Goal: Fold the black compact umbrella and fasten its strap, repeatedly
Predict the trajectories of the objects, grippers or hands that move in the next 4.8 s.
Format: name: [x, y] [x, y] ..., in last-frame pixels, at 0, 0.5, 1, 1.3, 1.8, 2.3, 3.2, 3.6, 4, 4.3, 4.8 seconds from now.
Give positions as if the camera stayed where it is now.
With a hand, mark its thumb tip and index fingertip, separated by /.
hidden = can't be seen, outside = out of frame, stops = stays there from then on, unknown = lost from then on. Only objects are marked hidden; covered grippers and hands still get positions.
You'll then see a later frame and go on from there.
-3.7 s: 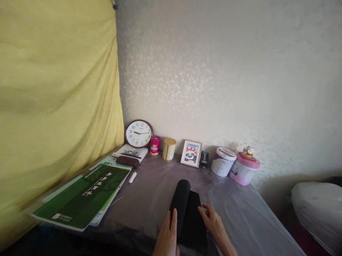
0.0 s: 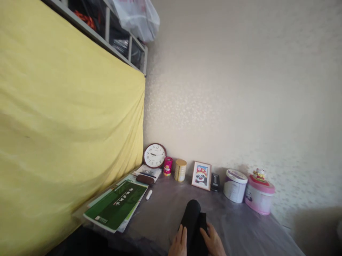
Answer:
black compact umbrella: [191, 228] [187, 220] [185, 221] [186, 226] [186, 224] [186, 226] [185, 223] stops
right hand: [201, 228]/[202, 225] [190, 213]/[191, 211] [183, 215]/[183, 209] [180, 215]/[181, 209] [180, 219]/[175, 220] [189, 199]/[186, 198] [183, 218]/[179, 215] [206, 220]/[204, 218] [205, 223]/[204, 223] [196, 218]/[198, 215] [187, 213]/[188, 208]

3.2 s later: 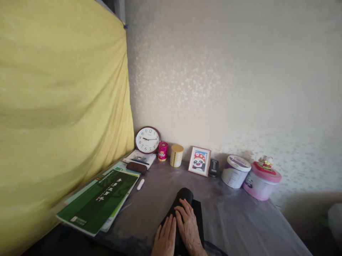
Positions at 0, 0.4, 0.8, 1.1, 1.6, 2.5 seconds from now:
right hand: [178, 213]/[174, 209] [204, 214]/[202, 209] [203, 216]/[201, 215] [193, 212]/[195, 207] [183, 206]/[184, 199] [192, 210]/[188, 205]

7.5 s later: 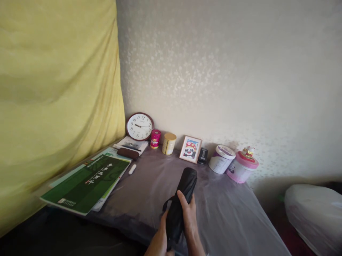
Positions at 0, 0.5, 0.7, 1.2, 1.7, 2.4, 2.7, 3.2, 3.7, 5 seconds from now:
black compact umbrella: [180, 205] [179, 208] [180, 205] [179, 204] [175, 203] [175, 203] [175, 203] [173, 207] [173, 206] [169, 203]
left hand: [175, 252]/[170, 212] [177, 250]/[176, 216] [170, 251]/[169, 210] [168, 246]/[168, 208] [167, 227]/[168, 198] [163, 229]/[172, 205] [162, 230]/[172, 209] [160, 238]/[166, 207] [154, 240]/[166, 210] [142, 217]/[152, 192]
right hand: [180, 192]/[182, 190] [182, 193]/[181, 192] [179, 194]/[181, 192] [177, 195]/[180, 193] [178, 199]/[183, 194] [180, 207]/[179, 208] [175, 200]/[175, 202] [176, 193]/[175, 191] [174, 200]/[168, 193] [203, 213]/[199, 210]

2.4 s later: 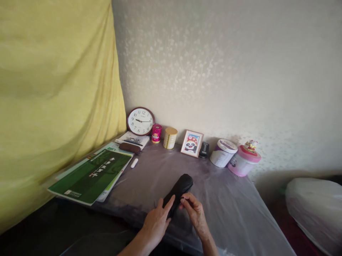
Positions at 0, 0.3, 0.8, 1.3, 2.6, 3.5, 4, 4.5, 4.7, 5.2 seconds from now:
black compact umbrella: [177, 194] [177, 194] [175, 198] [175, 197] [171, 194] [180, 186] [179, 187] [179, 188] [186, 197] [186, 199]
left hand: [165, 218]/[174, 196] [164, 219]/[174, 200] [163, 226]/[167, 198] [156, 227]/[168, 200] [145, 207]/[154, 184] [162, 208]/[160, 204] unknown
right hand: [182, 198]/[181, 199] [177, 192]/[176, 193] [177, 185]/[176, 183] [175, 192]/[170, 185] [204, 203]/[200, 201] [209, 203]/[202, 198] unknown

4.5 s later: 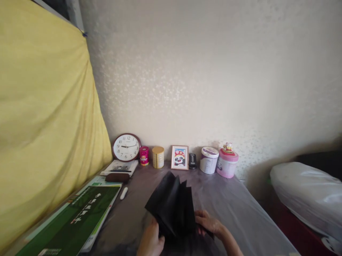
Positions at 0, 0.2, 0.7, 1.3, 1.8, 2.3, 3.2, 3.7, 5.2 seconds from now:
black compact umbrella: [172, 206] [180, 214] [179, 216] [179, 217] [178, 220] [179, 221] [182, 220] [181, 218] [178, 218]
left hand: [159, 239]/[162, 216] [157, 243]/[160, 214] [160, 247]/[162, 215] outside/[169, 226] [170, 253]/[170, 229] [163, 255]/[173, 221] outside/[169, 220] outside/[168, 219] outside/[173, 221]
right hand: [192, 219]/[192, 227] [202, 222]/[203, 229] [189, 196]/[182, 188] [171, 191]/[167, 192] [167, 197]/[165, 199] [172, 192]/[169, 194] [193, 189]/[193, 186] [195, 208]/[195, 207] [164, 209]/[161, 212]

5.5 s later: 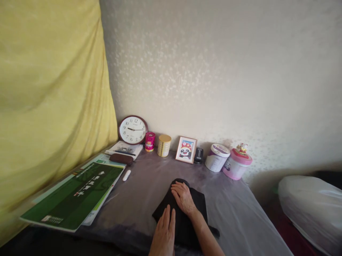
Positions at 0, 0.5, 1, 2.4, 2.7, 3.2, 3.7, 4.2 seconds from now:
left hand: [165, 244]/[174, 211] [164, 244]/[173, 211] [165, 250]/[173, 210] [165, 246]/[168, 212] [168, 244]/[171, 220] [168, 247]/[172, 213] [166, 245]/[170, 211] [165, 243]/[169, 210]
right hand: [173, 191]/[169, 190] [175, 186]/[172, 187] [198, 186]/[197, 183] [172, 187]/[174, 185] [169, 189]/[172, 185] [166, 201]/[161, 200] [174, 187]/[170, 186] [202, 190]/[199, 188]

